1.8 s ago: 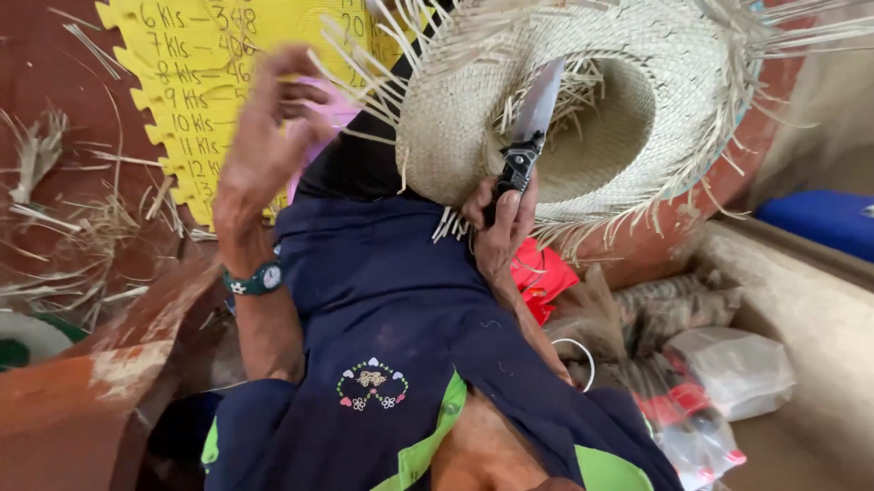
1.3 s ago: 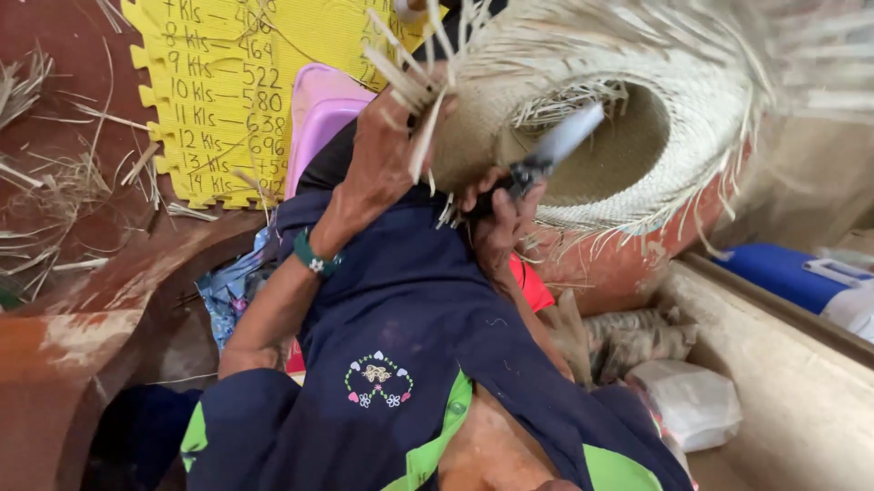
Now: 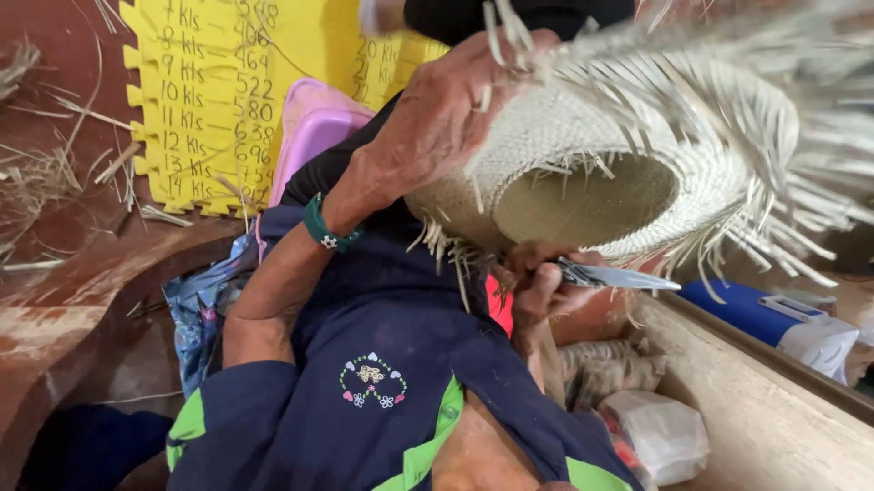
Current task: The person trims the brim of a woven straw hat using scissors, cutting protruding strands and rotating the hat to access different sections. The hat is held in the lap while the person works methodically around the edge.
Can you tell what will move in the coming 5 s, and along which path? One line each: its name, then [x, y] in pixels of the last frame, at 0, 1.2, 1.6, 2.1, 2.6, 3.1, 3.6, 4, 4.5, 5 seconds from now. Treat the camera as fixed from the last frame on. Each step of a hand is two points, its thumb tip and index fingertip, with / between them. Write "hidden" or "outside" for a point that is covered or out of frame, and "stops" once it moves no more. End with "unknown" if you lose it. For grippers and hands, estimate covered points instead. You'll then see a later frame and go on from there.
woven straw hat: [594, 164] [606, 163] [603, 151] [617, 158] [616, 154] [600, 146] stops
black-handled knife: [580, 274] [644, 49] [600, 113] [695, 94] [633, 103] [532, 126] [575, 149] [582, 115] [592, 94] [579, 109]
left hand: [516, 82]/[557, 58] [565, 64]/[566, 53] [555, 25]/[552, 41] [541, 74]/[548, 62] [543, 44]/[542, 50] [447, 98]/[457, 82] [485, 123]/[466, 110] [499, 94]/[489, 69] [514, 78]/[509, 108] [513, 99]/[499, 118]
right hand: [552, 264]/[569, 261] [657, 117]/[627, 78] [598, 136]/[594, 121] [698, 132]/[676, 144] [685, 137]/[638, 107] [526, 144]/[529, 137] [560, 167]/[577, 144] [581, 128]/[583, 99] [599, 110]/[595, 89] [583, 129]/[591, 97]

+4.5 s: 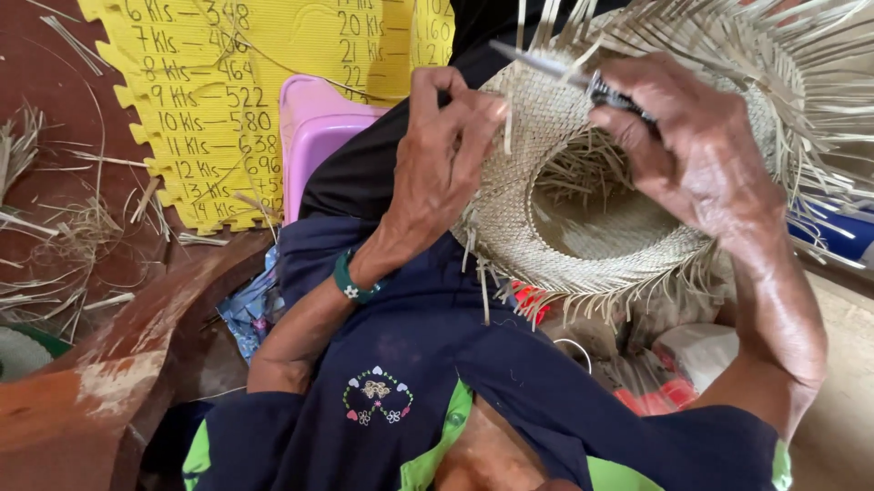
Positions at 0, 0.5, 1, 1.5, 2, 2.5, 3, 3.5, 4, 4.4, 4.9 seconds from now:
black-handled knife: [597, 87] [583, 107] [582, 105] [579, 99] [561, 99] [599, 96] [619, 103] [596, 99] [585, 96] [574, 93] [600, 86]
left hand: [494, 107]/[499, 126] [500, 119]/[490, 137] [506, 134]/[496, 145] [513, 137]/[495, 157] [553, 177]/[527, 190] [544, 147]/[508, 74] [517, 125]/[518, 127] [501, 132]/[520, 151] [508, 143]/[534, 165] [522, 152]/[535, 170] [538, 180]/[540, 128]
right hand: [606, 107]/[600, 80] [591, 129]/[596, 91] [589, 119]/[592, 85] [589, 110]/[592, 87] [612, 108]/[570, 82] [604, 119]/[602, 74] [624, 119]/[625, 82] [593, 112]/[601, 90] [587, 103]/[597, 88] [618, 90]/[584, 83] [612, 101]/[612, 70]

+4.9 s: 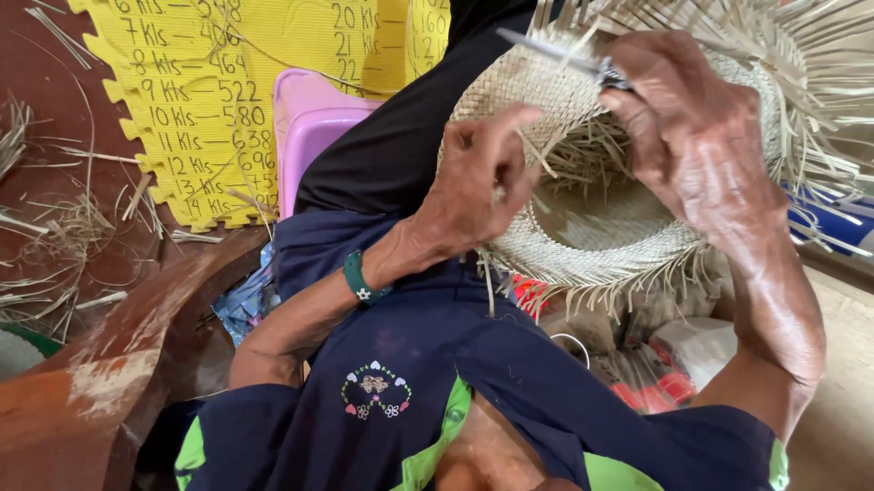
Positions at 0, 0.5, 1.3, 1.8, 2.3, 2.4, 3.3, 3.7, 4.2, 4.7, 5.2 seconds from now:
woven straw hat: [615, 145] [620, 143] [624, 142] [622, 142] [621, 143] [621, 143] [660, 145] [660, 145] [660, 145] [654, 144] [650, 144]
black-handled knife: [601, 71] [644, 91] [640, 99] [617, 86] [602, 81] [595, 81] [648, 95] [636, 87] [626, 85] [613, 86] [608, 81]
left hand: [537, 170]/[540, 116] [533, 110]/[528, 53] [508, 88]/[512, 82] [498, 98]/[516, 94] [504, 107]/[531, 100] [505, 111]/[532, 100] [530, 107]/[542, 30] [537, 88]/[539, 72] [529, 117]/[534, 98] [521, 111]/[528, 101] [520, 118]/[535, 106]
right hand: [613, 87]/[613, 55] [645, 101]/[649, 69] [634, 110]/[647, 80] [624, 89]/[638, 83] [617, 88]/[633, 57] [673, 85]/[621, 79] [662, 102]/[666, 88] [668, 96]/[656, 76] [697, 108]/[650, 82] [697, 123]/[639, 78] [689, 112]/[635, 72]

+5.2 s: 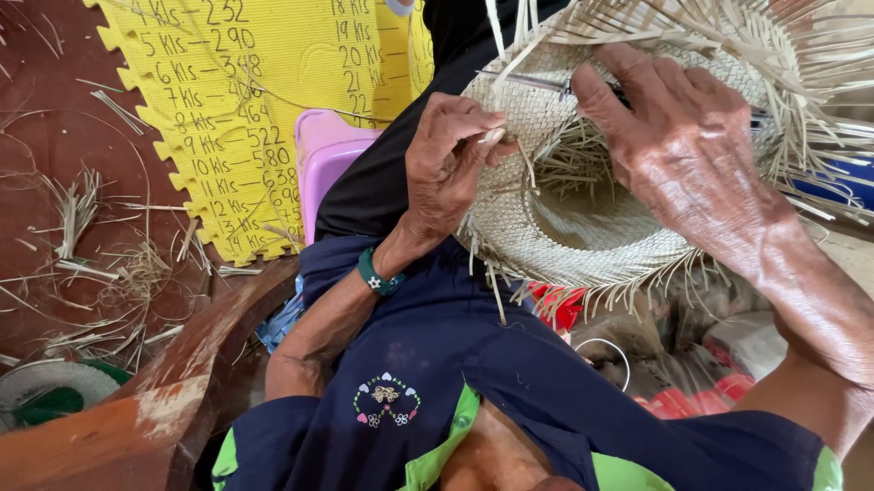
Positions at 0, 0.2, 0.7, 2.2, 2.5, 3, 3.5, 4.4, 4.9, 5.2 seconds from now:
black-handled knife: [569, 89] [563, 87] [579, 98] [596, 69] [596, 67] [596, 73] [582, 80] [557, 77] [632, 84] [626, 84]
left hand: [491, 134]/[500, 122] [493, 136]/[505, 127] [493, 138]/[506, 128] [477, 141]/[481, 128] [478, 142]/[484, 129] [455, 114]/[467, 103] [506, 156]/[515, 141] [555, 209]/[572, 207] [512, 118]/[498, 51] [506, 93]/[504, 87]
right hand: [656, 107]/[591, 78] [644, 97]/[582, 72] [605, 102]/[598, 86] [614, 90]/[604, 58] [628, 82]/[614, 58] [616, 88]/[610, 68] [596, 95]/[596, 65] [647, 80]/[561, 56] [633, 95]/[648, 80] [642, 89]/[640, 80]

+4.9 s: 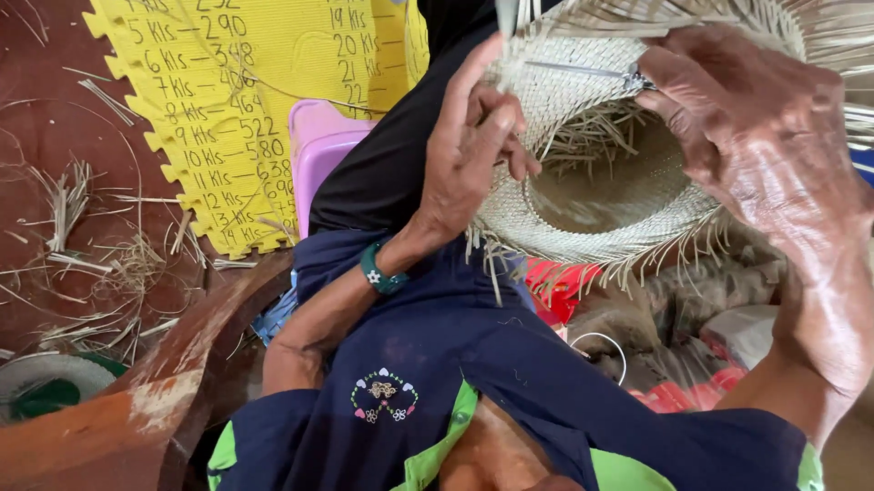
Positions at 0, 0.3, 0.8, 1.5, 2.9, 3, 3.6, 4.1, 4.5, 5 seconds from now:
black-handled knife: [632, 78] [626, 77] [611, 76] [598, 85] [642, 96] [637, 97] [633, 76] [629, 75] [613, 75] [606, 74]
left hand: [507, 113]/[493, 42] [500, 87]/[499, 80] [496, 117]/[509, 99] [478, 119]/[506, 123] [515, 105]/[513, 64] [522, 105]/[513, 71] [518, 97]/[497, 77] [505, 95]/[510, 83] [506, 106]/[510, 95] [502, 108]/[513, 97]
right hand: [632, 89]/[649, 74] [642, 83]/[641, 73] [651, 83]/[632, 70] [691, 151]/[615, 81] [658, 96]/[667, 103] [667, 91]/[657, 101] [658, 81]/[645, 80] [686, 87]/[648, 81] [626, 72]/[637, 82] [704, 123]/[636, 90]

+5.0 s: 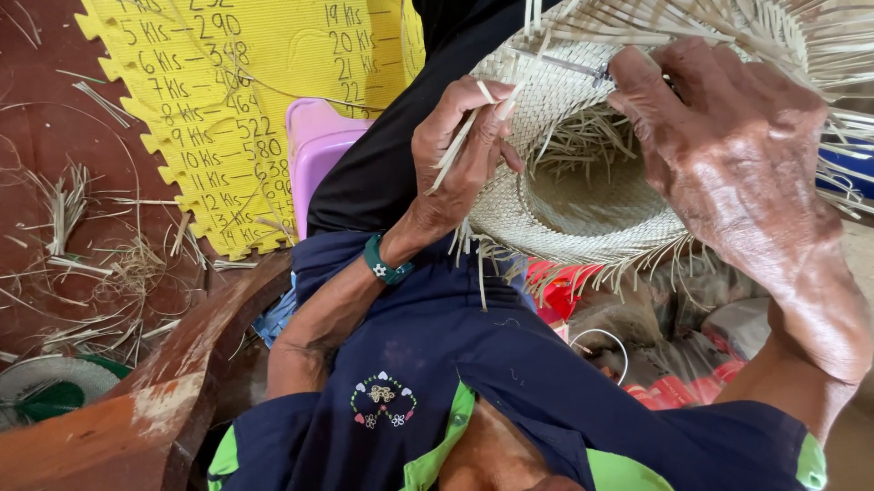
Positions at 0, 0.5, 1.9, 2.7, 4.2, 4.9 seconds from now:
black-handled knife: [605, 74] [584, 79] [599, 84] [595, 88] [592, 81] [597, 75]
left hand: [499, 111]/[510, 99] [508, 131]/[508, 145] [517, 153]/[519, 154] [515, 160]/[520, 158] [425, 105]/[448, 136] [567, 178]/[619, 145]
right hand: [705, 124]/[635, 91] [616, 58]/[601, 84] [598, 83]/[603, 67] [596, 94]/[597, 67] [642, 85]/[600, 73] [623, 85]/[613, 81]

